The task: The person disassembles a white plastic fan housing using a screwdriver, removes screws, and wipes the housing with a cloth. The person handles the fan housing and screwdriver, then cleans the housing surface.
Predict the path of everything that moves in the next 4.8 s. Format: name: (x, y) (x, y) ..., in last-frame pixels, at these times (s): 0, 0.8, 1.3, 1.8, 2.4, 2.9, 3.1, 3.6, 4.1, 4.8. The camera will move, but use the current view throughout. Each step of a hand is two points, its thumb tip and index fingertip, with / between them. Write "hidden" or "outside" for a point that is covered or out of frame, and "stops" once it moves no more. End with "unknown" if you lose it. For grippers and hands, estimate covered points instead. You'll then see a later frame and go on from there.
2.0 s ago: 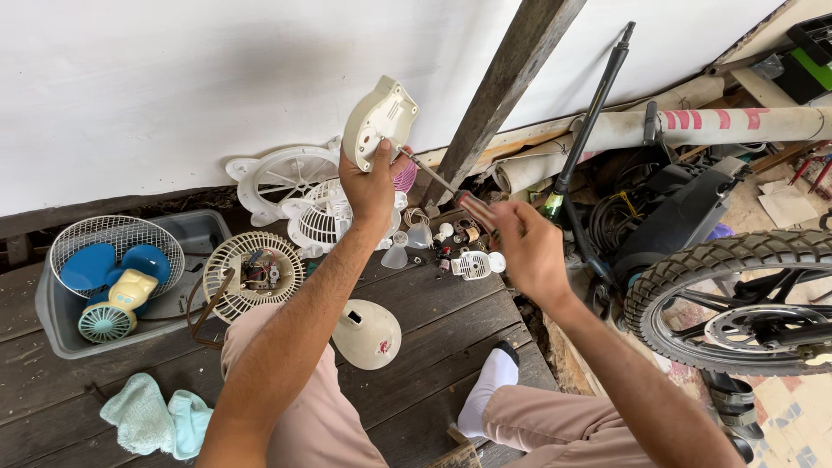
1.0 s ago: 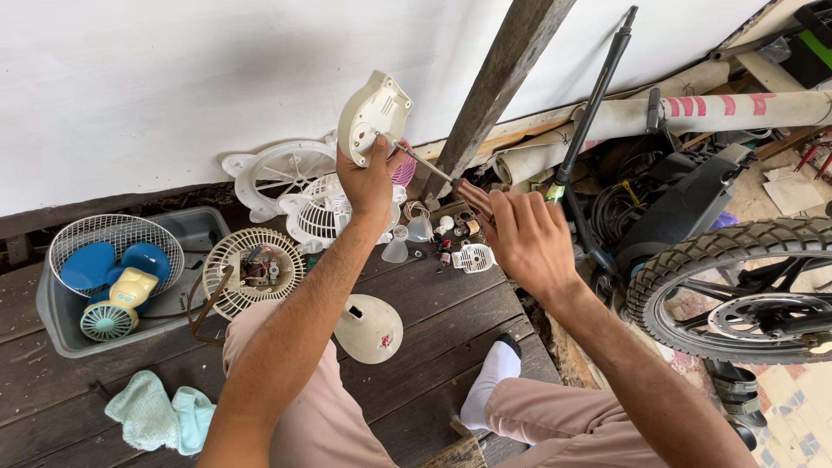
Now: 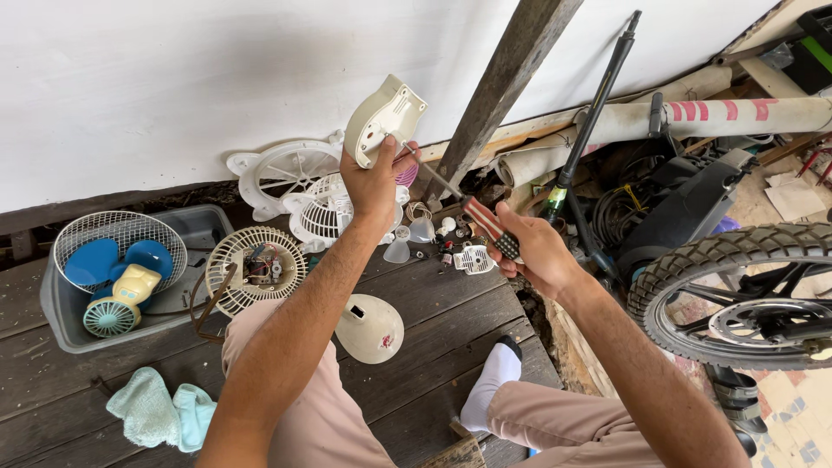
white plastic fan housing: (385, 120) (437, 151) (436, 152) (454, 179) (448, 168) (440, 154) (441, 161) (443, 163) (437, 151) (459, 169)
red-handled screwdriver: (469, 205) (498, 149) (497, 157) (498, 157) (501, 159) (506, 157) (506, 154) (503, 155) (466, 175) (542, 161)
left hand: (391, 139)/(384, 125) (438, 166)/(429, 158) (436, 169)/(429, 160) (443, 176)/(439, 166) (440, 173)/(436, 167) (438, 168)/(429, 161) (438, 169)/(429, 163) (437, 170)/(428, 161) (438, 175)/(428, 159) (451, 186)/(422, 148)
right hand: (504, 211)/(482, 240) (456, 178)/(461, 180) (459, 182)/(466, 190) (463, 187)/(462, 183) (466, 184)/(466, 188) (464, 183)/(475, 186) (465, 180)/(470, 184) (464, 179)/(467, 185) (452, 190)/(469, 196) (489, 182)/(493, 183)

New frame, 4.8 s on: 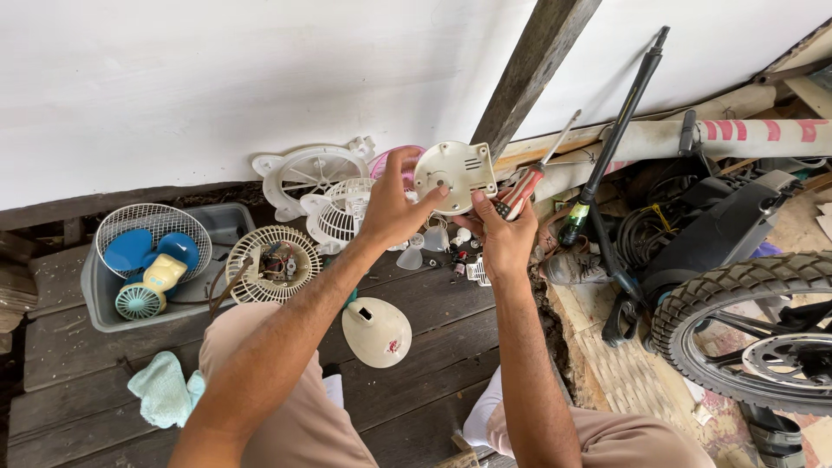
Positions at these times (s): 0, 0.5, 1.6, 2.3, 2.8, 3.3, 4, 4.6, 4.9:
white plastic fan housing: (454, 175) (468, 184) (486, 175) (481, 174) (485, 174) (485, 171) (488, 174) (477, 182) (464, 191)
red-handled screwdriver: (536, 172) (546, 173) (552, 186) (546, 189) (546, 191) (548, 191) (576, 197) (563, 197) (543, 198)
left hand: (445, 192)/(421, 154) (445, 219)/(448, 216) (459, 214)/(454, 206) (460, 217)/(453, 208) (468, 219)/(458, 203) (467, 210)/(447, 213) (407, 194)/(404, 209) (457, 202)/(463, 211) (447, 202)/(459, 215)
right hand: (482, 190)/(486, 191) (483, 201)/(506, 203) (493, 202)/(521, 206) (489, 204)/(515, 210) (493, 202)/(519, 209) (493, 202)/(519, 211) (510, 205)/(521, 209) (501, 212)/(511, 210) (493, 211)/(500, 217)

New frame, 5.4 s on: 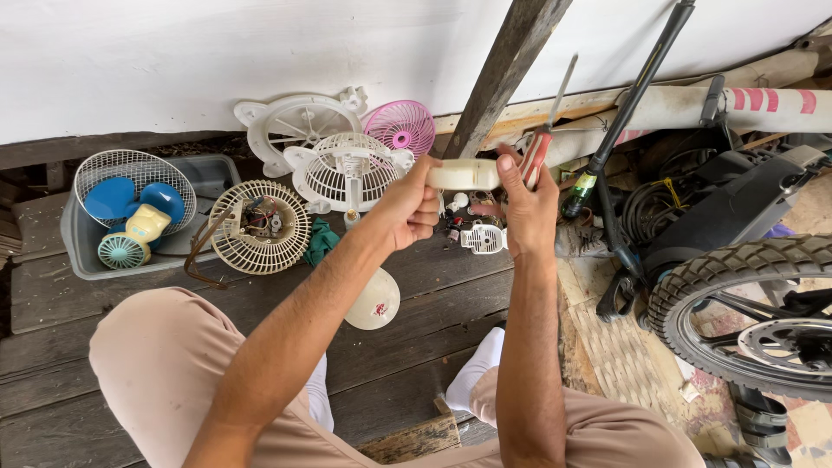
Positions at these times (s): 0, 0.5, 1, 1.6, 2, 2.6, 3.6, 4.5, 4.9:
white plastic fan housing: (463, 174) (478, 146) (470, 149) (432, 235) (432, 246) (432, 246) (432, 245) (393, 244) (393, 248)
red-handled screwdriver: (543, 135) (550, 128) (517, 144) (422, 245) (415, 266) (421, 269) (429, 255) (422, 258) (421, 255)
left hand: (438, 162)/(415, 191) (434, 114)/(424, 167) (405, 162)/(406, 179) (392, 250)/(396, 245) (393, 241)/(396, 236) (394, 249)/(404, 240) (419, 249)/(420, 248) (382, 241)/(379, 244) (384, 245)/(377, 249)
right hand: (504, 160)/(506, 152) (497, 161)/(504, 153) (472, 175)/(491, 160) (435, 261)/(439, 253) (433, 280)/(431, 268) (439, 282)/(436, 271) (430, 268)/(436, 258) (427, 268)/(433, 260) (420, 270)/(428, 251)

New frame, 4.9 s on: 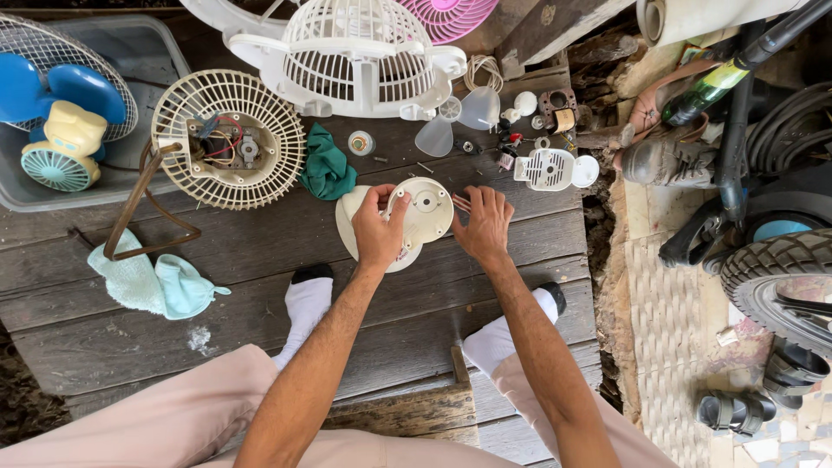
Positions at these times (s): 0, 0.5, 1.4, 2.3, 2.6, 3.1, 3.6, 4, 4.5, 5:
white plastic fan housing: (420, 209) (401, 202) (408, 195) (429, 172) (438, 182) (441, 210) (434, 215) (406, 226) (367, 211) (363, 215)
left hand: (407, 195)/(396, 193) (384, 190)/(376, 186) (389, 182)/(382, 177) (402, 152)/(396, 147) (411, 162)/(401, 145) (408, 186)/(400, 164) (430, 242)/(395, 163) (371, 212)/(374, 193) (337, 204)/(341, 195) (325, 208)/(343, 192)
right hand: (453, 215)/(467, 190) (426, 186)/(433, 167) (511, 139)/(505, 131) (473, 176)/(457, 173) (468, 194)/(456, 188) (471, 217)/(457, 202) (470, 215)/(448, 206) (441, 212)/(426, 206) (454, 220)/(460, 196) (452, 222)/(455, 202)

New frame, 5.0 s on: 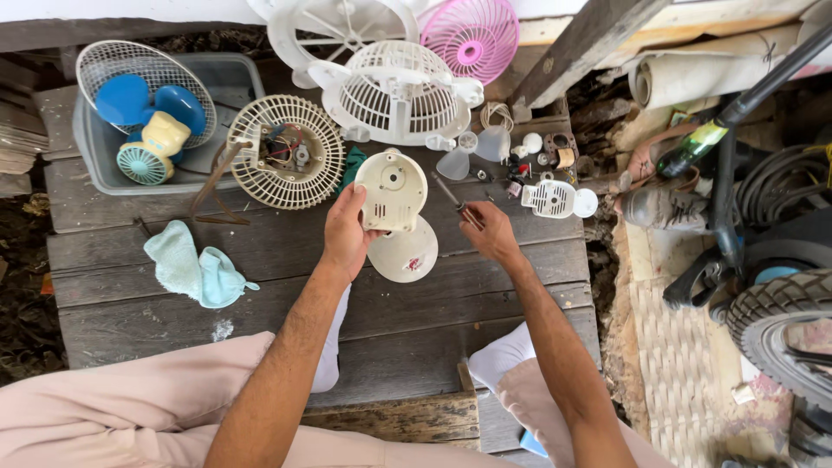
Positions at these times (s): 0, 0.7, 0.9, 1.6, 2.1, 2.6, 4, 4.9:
white plastic fan housing: (390, 190) (180, 80) (109, 77) (159, 97) (211, 105) (236, 100) (390, 145) (474, 218)
red-handled screwdriver: (463, 209) (457, 150) (462, 156) (441, 140) (428, 148) (429, 151) (484, 140) (513, 223)
left hand: (359, 189)/(374, 180) (190, 53)/(304, 59) (132, 33)/(266, 64) (138, 41)/(252, 78) (193, 69)/(276, 102) (217, 79)/(280, 109) (328, 106)/(360, 100) (440, 209)/(449, 209)
right hand: (464, 222)/(468, 205) (467, 247)/(443, 151) (482, 284)/(448, 175) (453, 242)/(436, 199) (421, 230)/(451, 185) (426, 213)/(449, 201) (422, 201)/(443, 184) (495, 223)/(493, 230)

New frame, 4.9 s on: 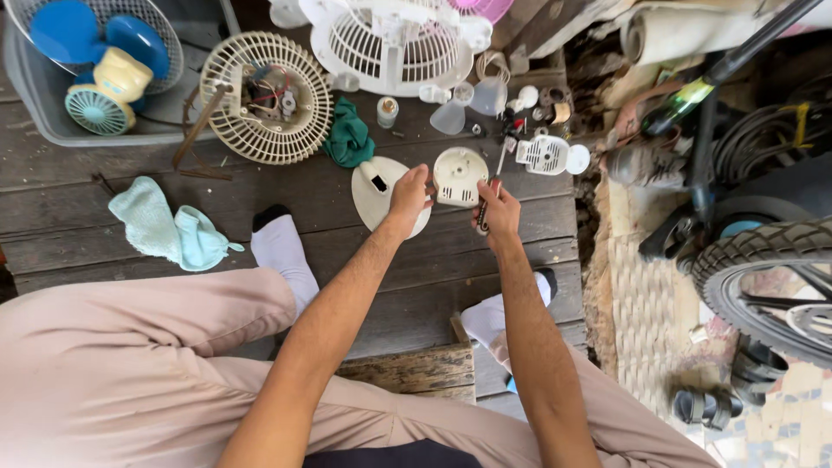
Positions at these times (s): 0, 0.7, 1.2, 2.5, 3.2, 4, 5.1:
white plastic fan housing: (459, 177) (461, 181) (469, 178) (449, 171) (416, 137) (420, 149) (312, 187)
red-handled screwdriver: (495, 183) (497, 199) (502, 198) (489, 192) (469, 194) (469, 186) (469, 186)
left hand: (424, 168)/(431, 168) (426, 166)/(428, 162) (429, 167)/(433, 164) (434, 165)/(431, 163) (402, 138)/(396, 135) (407, 149)/(399, 142) (290, 197)/(289, 194)
right hand: (481, 182)/(478, 190) (479, 189)/(482, 192) (488, 190)/(486, 196) (478, 186)/(476, 191) (469, 198)/(480, 181) (477, 155)/(478, 152) (414, 190)/(414, 186)

